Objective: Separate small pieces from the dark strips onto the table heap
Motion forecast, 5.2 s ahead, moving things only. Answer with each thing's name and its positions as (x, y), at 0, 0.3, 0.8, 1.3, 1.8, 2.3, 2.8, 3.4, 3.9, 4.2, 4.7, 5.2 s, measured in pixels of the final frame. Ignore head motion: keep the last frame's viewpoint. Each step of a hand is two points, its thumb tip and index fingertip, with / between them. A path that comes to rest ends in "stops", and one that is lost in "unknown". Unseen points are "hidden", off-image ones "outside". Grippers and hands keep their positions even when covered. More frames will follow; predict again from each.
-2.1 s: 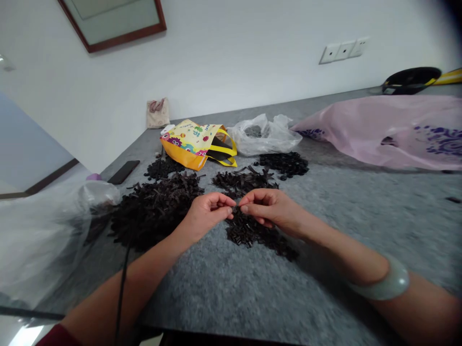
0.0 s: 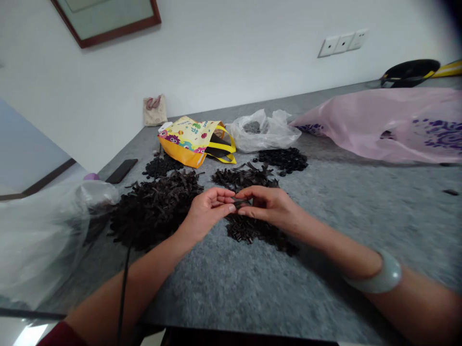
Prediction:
short black strip: (238, 203) (236, 203) (235, 208) (235, 202) (237, 201) (235, 201) (233, 204) (234, 210) (234, 213) (234, 213) (234, 212) (231, 210)
left hand: (237, 208)/(235, 197) (233, 205)/(233, 195) (234, 211)/(235, 201) (231, 208)/(233, 197) (236, 201)/(233, 199) (233, 199)/(231, 202) (236, 208)/(225, 206) (236, 210)/(224, 207) (236, 214)/(228, 210) (232, 214)/(228, 209) (232, 212)/(227, 208) (224, 213)/(231, 210)
right hand: (237, 210)/(234, 202) (239, 211)/(231, 208) (238, 213)/(231, 210) (239, 206)/(237, 204) (239, 203)/(236, 205) (240, 205)/(235, 204) (236, 206)/(231, 206) (235, 211)/(231, 210) (236, 217)/(233, 218) (235, 218)/(232, 218) (236, 218)/(230, 216) (234, 219)/(234, 218)

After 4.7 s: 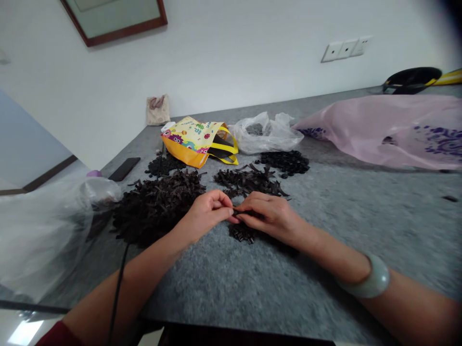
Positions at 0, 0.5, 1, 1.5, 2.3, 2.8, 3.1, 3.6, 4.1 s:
left hand: (235, 211)/(230, 208) (227, 213)/(233, 209) (231, 208)/(229, 202) (237, 207)/(230, 211) (232, 209)/(220, 208) (237, 207)/(235, 207) (236, 207)/(233, 210) (235, 207)/(230, 201) (235, 208)/(232, 208)
right hand: (239, 218)/(233, 216) (236, 218)/(236, 218) (237, 213)/(232, 211) (240, 212)/(235, 207) (243, 211)/(239, 209) (241, 209)/(239, 208) (238, 208)/(238, 211) (238, 207)/(239, 213) (237, 210)/(235, 198)

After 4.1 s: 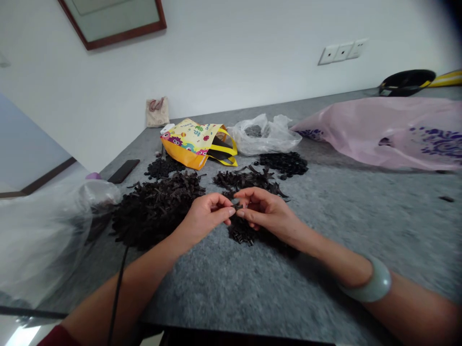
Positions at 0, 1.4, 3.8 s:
left hand: (235, 211)/(231, 211) (233, 209)/(236, 204) (223, 212)/(228, 215)
right hand: (237, 212)/(234, 201) (237, 213)/(238, 211) unknown

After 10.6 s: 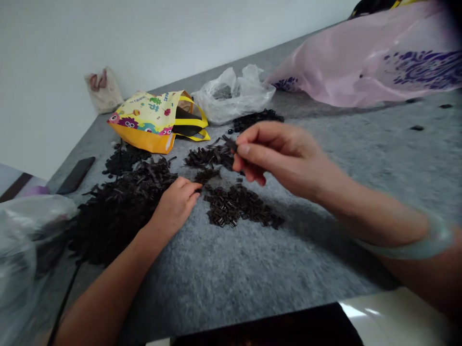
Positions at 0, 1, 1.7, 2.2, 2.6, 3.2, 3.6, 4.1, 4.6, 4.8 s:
short black strip: (232, 145) (208, 193) (211, 194) (211, 195) (210, 197) (206, 197) (206, 199) (202, 193) stops
left hand: (196, 193)/(202, 188) (202, 201)/(205, 192) (203, 202)/(210, 195) (206, 202)/(208, 191) (208, 201)/(210, 194) (204, 195)/(202, 192) (202, 198)/(199, 192) (198, 194)/(198, 186) (199, 189)/(197, 191) (196, 190)/(196, 194)
right hand: (233, 148)/(238, 153) (207, 197)/(221, 202) (214, 199)/(219, 203) (213, 198)/(218, 204) (205, 195)/(212, 202) (210, 200)/(205, 197) (208, 205)/(202, 202) (200, 196)/(201, 195) stops

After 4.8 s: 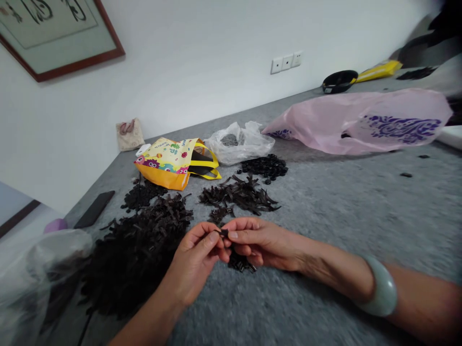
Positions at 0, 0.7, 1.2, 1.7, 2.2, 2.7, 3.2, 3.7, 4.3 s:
short black strip: (224, 234) (222, 240) (222, 245) (222, 244) (225, 244) (224, 247) (226, 243) (226, 249) (226, 249)
left hand: (222, 233)/(220, 236) (223, 240)/(214, 243) (223, 245)/(213, 244) (224, 242)/(211, 242) (225, 240)/(215, 241) (227, 247)/(223, 234) (223, 241)/(220, 245) (222, 248)/(219, 255) (224, 247)/(220, 254)
right hand: (228, 238)/(224, 239) (223, 241)/(221, 242) (222, 245)/(218, 245) (225, 246)/(220, 246) (227, 247)/(221, 245) (228, 252)/(222, 247) (228, 248)/(224, 245) (229, 251)/(223, 249) (229, 257)/(221, 250)

